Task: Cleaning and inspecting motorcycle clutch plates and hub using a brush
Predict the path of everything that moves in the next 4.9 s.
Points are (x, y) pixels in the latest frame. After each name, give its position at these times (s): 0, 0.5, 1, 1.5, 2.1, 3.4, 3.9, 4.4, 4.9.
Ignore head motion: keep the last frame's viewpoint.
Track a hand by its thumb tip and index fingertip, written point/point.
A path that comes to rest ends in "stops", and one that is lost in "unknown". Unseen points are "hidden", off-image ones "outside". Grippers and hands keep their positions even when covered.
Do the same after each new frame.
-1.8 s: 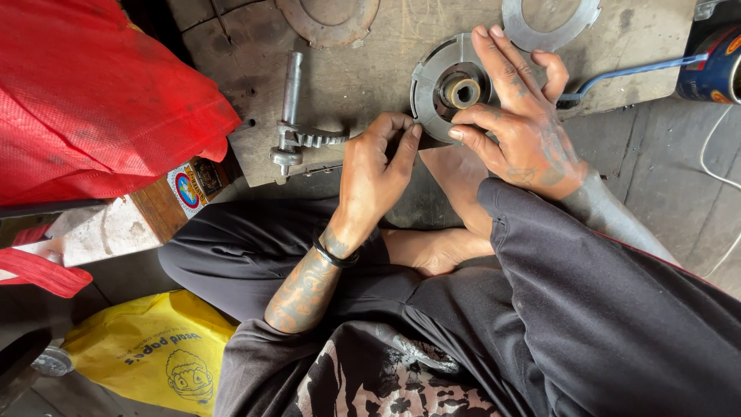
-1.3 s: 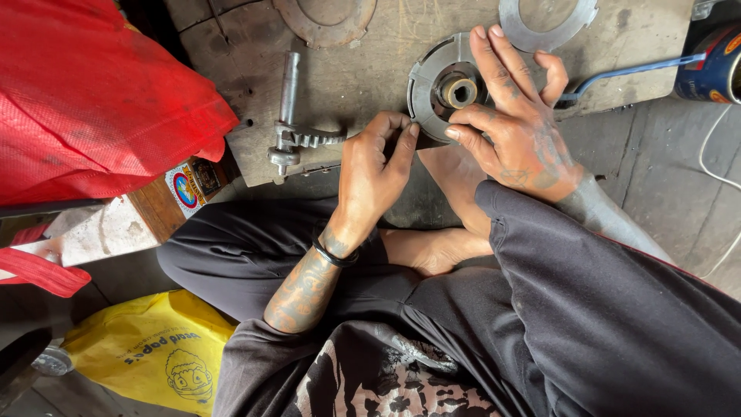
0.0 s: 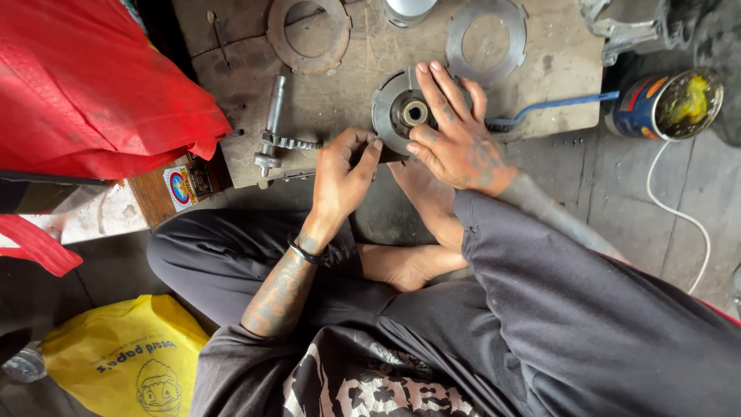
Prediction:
dark grey clutch plate: (413, 111) (479, 52) (335, 58) outside outside stops
brownish steel clutch plate: (308, 30) (308, 30) (308, 30) (308, 30) (300, 16) (454, 112) (432, 108) (427, 109) (424, 107)
round metal clutch hub: (415, 112) (415, 116) (406, 85) (406, 85) (406, 85) (406, 85) (407, 105) stops
left hand: (375, 147)/(378, 148) (399, 158)/(390, 138) (407, 171)/(402, 133) (402, 174)/(409, 143) (400, 172)/(408, 142) (388, 154)/(370, 113) (390, 152)/(374, 110) (391, 151)/(378, 110) (392, 152)/(385, 116)
right hand: (405, 143)/(422, 137) (459, 88)/(468, 89) (338, 82)/(355, 80) (304, 12)/outside (316, 56)/(314, 30) (488, 105)/(487, 81) (469, 106)/(473, 78) (458, 114)/(464, 84) (447, 127)/(452, 85)

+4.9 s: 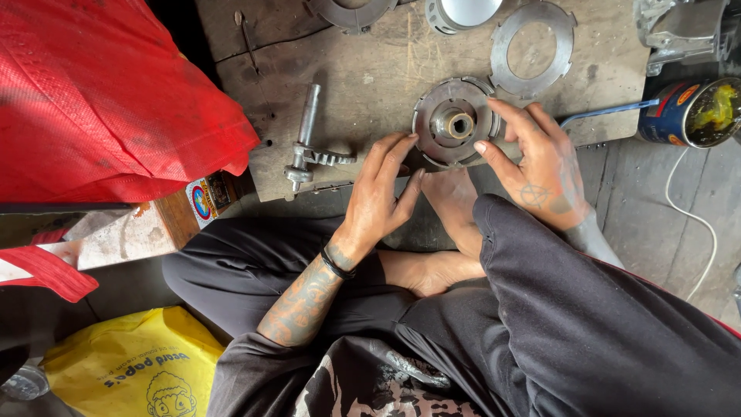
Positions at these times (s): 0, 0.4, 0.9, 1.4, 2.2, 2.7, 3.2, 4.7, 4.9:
shiny silver clutch plate: (531, 50) (531, 50) (531, 50) (531, 50) (531, 50) (533, 59) (539, 74) (458, 122) (459, 123)
left hand: (421, 168)/(418, 132) (423, 169)/(428, 138) (425, 168)/(430, 142) (425, 170)/(434, 139) (420, 178)/(428, 141) (421, 178)/(424, 139) (420, 178)/(420, 135) (414, 170)/(404, 132) (415, 170)/(404, 134)
right hand: (479, 144)/(487, 102) (467, 158)/(478, 115) (461, 171)/(475, 110) (462, 173)/(466, 126) (510, 102)/(517, 90) (501, 105)/(539, 23) (513, 91)/(557, 11) (469, 104)/(452, 63) (469, 104)/(451, 64)

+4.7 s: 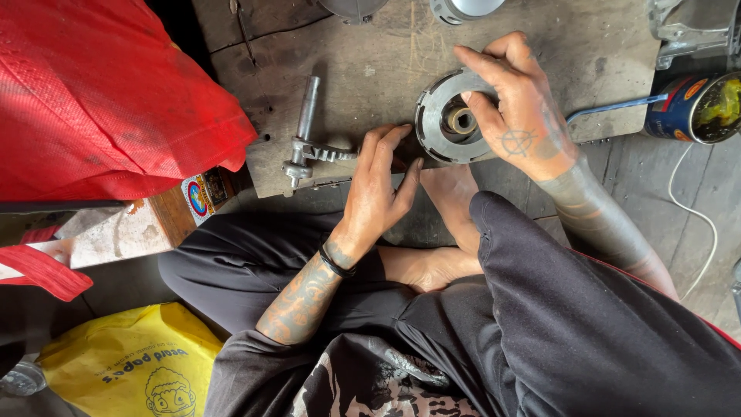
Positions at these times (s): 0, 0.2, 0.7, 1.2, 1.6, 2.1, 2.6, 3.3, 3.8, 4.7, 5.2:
shiny silver clutch plate: (465, 116) (466, 117) (460, 118) (460, 118) (458, 119) (460, 118) (462, 118) (464, 119) (464, 118) (468, 121) (559, 99)
left hand: (418, 165)/(407, 126) (418, 165)/(407, 128) (421, 161)/(410, 138) (420, 160)/(410, 138) (420, 159)/(409, 138) (419, 159)/(410, 138) (421, 158)/(412, 140) (420, 158)/(413, 141) (421, 156)/(414, 141) (424, 158)/(415, 142) (427, 167)/(412, 135)
right hand: (476, 96)/(458, 53) (475, 96)/(457, 54) (470, 98)/(455, 52) (479, 99)/(458, 52) (476, 97)/(459, 51) (469, 92)/(460, 53) (470, 93)/(470, 56) (476, 93)/(472, 68) (470, 87)/(470, 65) (472, 88)/(478, 65) (508, 115)/(501, 91)

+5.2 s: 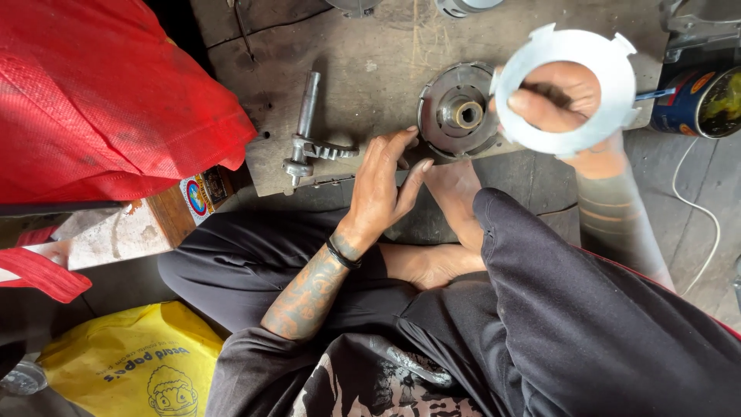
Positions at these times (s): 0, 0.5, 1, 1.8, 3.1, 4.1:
brownish steel clutch plate: (463, 111) (463, 111) (463, 111) (463, 111) (455, 124) (449, 129)
shiny silver clutch plate: (564, 91) (554, 113) (367, 2) outside stops
round metal clutch hub: (468, 115) (468, 115) (461, 107) (455, 113) (450, 126) (452, 132)
blue-handled brush: (653, 94) (653, 94) (653, 94) (653, 94) (653, 94) (550, 140)
left hand: (429, 163)/(415, 130) (427, 162)/(424, 135) (422, 157)/(429, 133) (429, 162)/(430, 135) (455, 170)/(427, 121) (439, 178)/(423, 120)
right hand: (512, 108)/(505, 83) (498, 109)/(481, 70) outside (465, 117)/(456, 57) (453, 227)/(450, 231) (553, 145)/(548, 127)

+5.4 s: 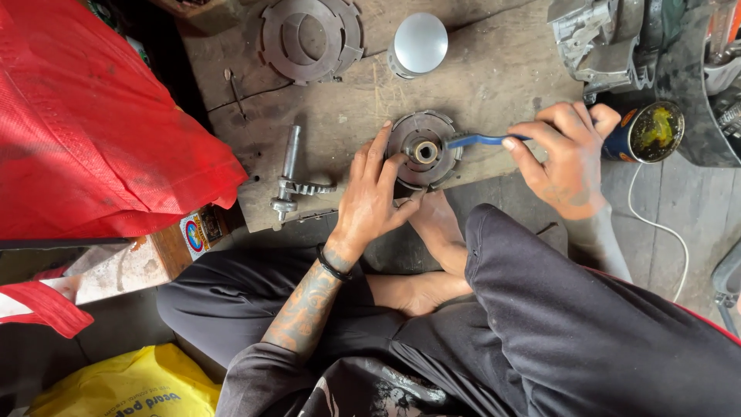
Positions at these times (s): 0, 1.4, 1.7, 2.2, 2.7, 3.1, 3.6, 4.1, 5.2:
brownish steel clutch plate: (424, 151) (423, 179) (436, 189) (431, 192) (416, 197) (417, 192) (420, 191) (421, 188) (421, 198)
round metal clutch hub: (426, 152) (417, 173) (430, 175) (427, 175) (416, 179) (417, 174) (417, 174) (418, 171) (417, 180)
blue-handled brush: (498, 140) (484, 147) (492, 152) (493, 168) (489, 159) (488, 156) (487, 154) (484, 154) (461, 180)
left hand: (416, 197)/(404, 159) (407, 215)/(400, 166) (420, 217)/(413, 161) (419, 218)/(404, 160) (406, 216)/(394, 164) (409, 214)/(398, 163) (410, 213)/(399, 161) (409, 208)/(400, 160) (409, 216)/(396, 170)
right hand: (495, 144)/(504, 138) (482, 144)/(497, 147) (501, 145)/(524, 151) (488, 162)/(519, 173) (500, 154)/(534, 173) (493, 147)/(524, 168) (493, 143)/(521, 159) (477, 149)/(503, 154) (443, 191)/(465, 174)

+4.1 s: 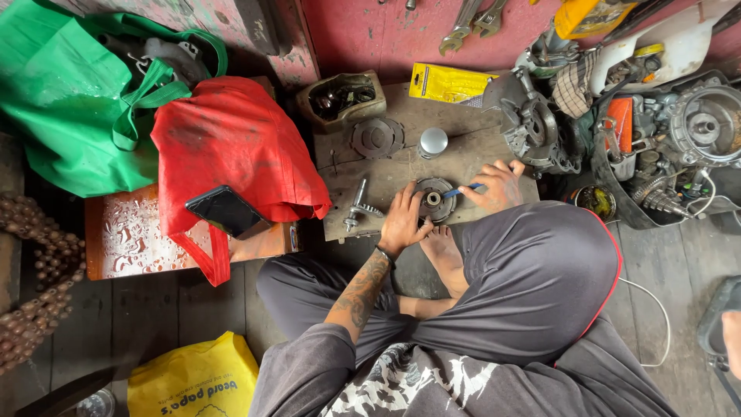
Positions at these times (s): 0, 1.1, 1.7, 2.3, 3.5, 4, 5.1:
blue-handled brush: (468, 189) (455, 197) (462, 193) (464, 189) (463, 184) (469, 181) (469, 182)
right hand: (462, 183)/(477, 187) (444, 199)/(456, 193) (453, 192)/(461, 191) (452, 194)/(465, 191) (450, 182)/(463, 181) stops

